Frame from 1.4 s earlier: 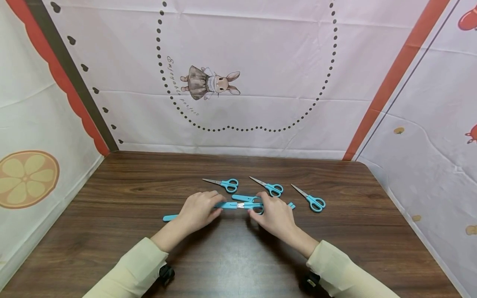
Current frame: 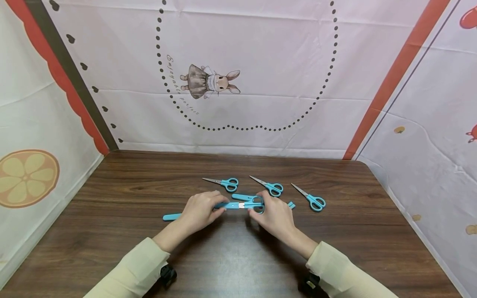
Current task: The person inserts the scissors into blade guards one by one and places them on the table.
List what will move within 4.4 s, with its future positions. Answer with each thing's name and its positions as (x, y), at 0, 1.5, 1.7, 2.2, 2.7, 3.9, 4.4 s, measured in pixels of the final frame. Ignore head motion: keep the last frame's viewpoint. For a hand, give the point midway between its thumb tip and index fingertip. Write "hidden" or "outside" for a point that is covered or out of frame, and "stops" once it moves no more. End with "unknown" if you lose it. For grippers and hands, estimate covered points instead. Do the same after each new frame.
blue-handled scissors: (249, 205) (247, 205) (247, 206) (248, 206) (247, 208) (247, 216) (247, 216)
blue blade guard: (228, 205) (232, 205) (232, 206) (232, 207) (231, 209) (231, 216) (230, 217)
left hand: (224, 207) (229, 206) (229, 207) (230, 208) (227, 211) (225, 220) (225, 220)
right hand: (250, 203) (247, 203) (248, 204) (248, 205) (246, 208) (249, 216) (250, 218)

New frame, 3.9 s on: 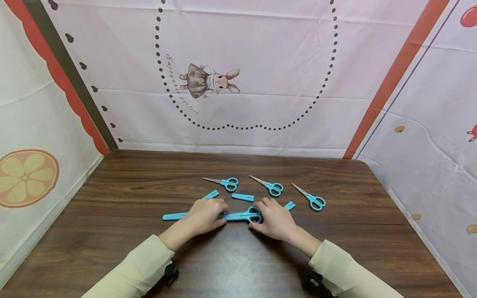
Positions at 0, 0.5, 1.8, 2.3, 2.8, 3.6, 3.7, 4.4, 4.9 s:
left hand: (225, 220) (225, 219) (225, 217) (224, 215) (220, 209) (208, 201) stops
right hand: (249, 216) (250, 217) (250, 216) (250, 208) (244, 203) (237, 193) (237, 191) (233, 184) (229, 182)

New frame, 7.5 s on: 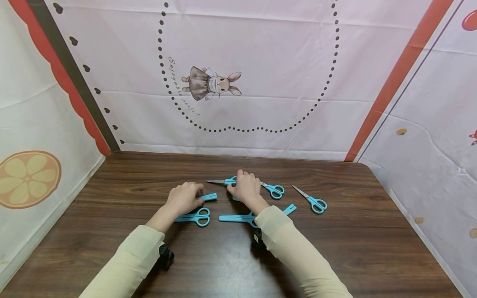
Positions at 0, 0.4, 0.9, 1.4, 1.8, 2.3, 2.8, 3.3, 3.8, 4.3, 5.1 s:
blue-handled scissors: (227, 181) (230, 181) (230, 180) (232, 181) (235, 184) (239, 190) (241, 195) (242, 196) stops
blue blade guard: (206, 198) (204, 197) (203, 195) (200, 195) (200, 194) (202, 195) (204, 196) (209, 196) (216, 197) (220, 198) (223, 199)
left hand: (201, 200) (198, 199) (197, 197) (194, 197) (194, 197) (195, 197) (198, 198) (203, 199) (210, 200) (213, 201) (217, 202)
right hand: (230, 182) (233, 182) (234, 181) (236, 180) (240, 184) (245, 189) (245, 193) (245, 194) (249, 195) (250, 197) (246, 198)

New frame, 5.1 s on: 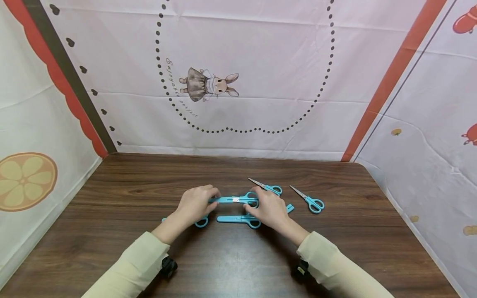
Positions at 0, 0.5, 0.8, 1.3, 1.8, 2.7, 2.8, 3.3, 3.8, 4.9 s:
blue-handled scissors: (241, 199) (240, 199) (240, 200) (240, 200) (240, 200) (241, 200) (241, 201) (242, 201) (240, 201) (225, 200)
blue blade guard: (221, 199) (220, 200) (220, 200) (222, 201) (222, 202) (226, 201) (226, 202) (227, 202) (225, 203) (209, 203)
left hand: (215, 203) (214, 201) (214, 203) (216, 204) (216, 205) (220, 204) (221, 204) (223, 203) (221, 205) (203, 206)
right hand: (244, 198) (242, 198) (242, 199) (242, 198) (241, 199) (242, 199) (242, 199) (243, 199) (241, 200) (227, 201)

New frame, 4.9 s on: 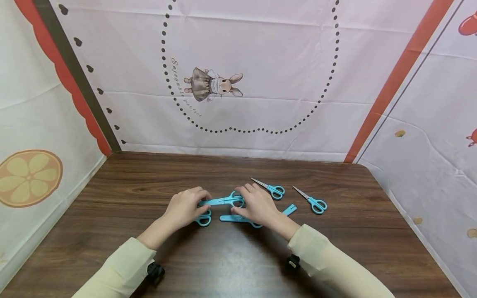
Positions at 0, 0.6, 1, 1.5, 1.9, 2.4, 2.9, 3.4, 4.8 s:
blue-handled scissors: (229, 199) (220, 195) (215, 193) (210, 190) stops
blue blade guard: (212, 202) (204, 199) (199, 196) (195, 193) (194, 193) (193, 194) stops
left hand: (207, 205) (198, 201) (193, 199) (190, 196) stops
right hand: (230, 200) (221, 194) (217, 192) (213, 189) (212, 188) (209, 188) (209, 189) (209, 189) (219, 189)

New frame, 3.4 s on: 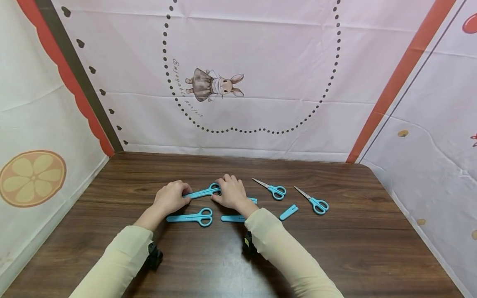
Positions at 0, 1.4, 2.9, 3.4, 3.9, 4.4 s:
left hand: (187, 197) (191, 197) (219, 195) (228, 198) (236, 199) (240, 199)
right hand: (210, 189) (220, 189) (247, 182) (258, 182) (266, 183) (271, 187)

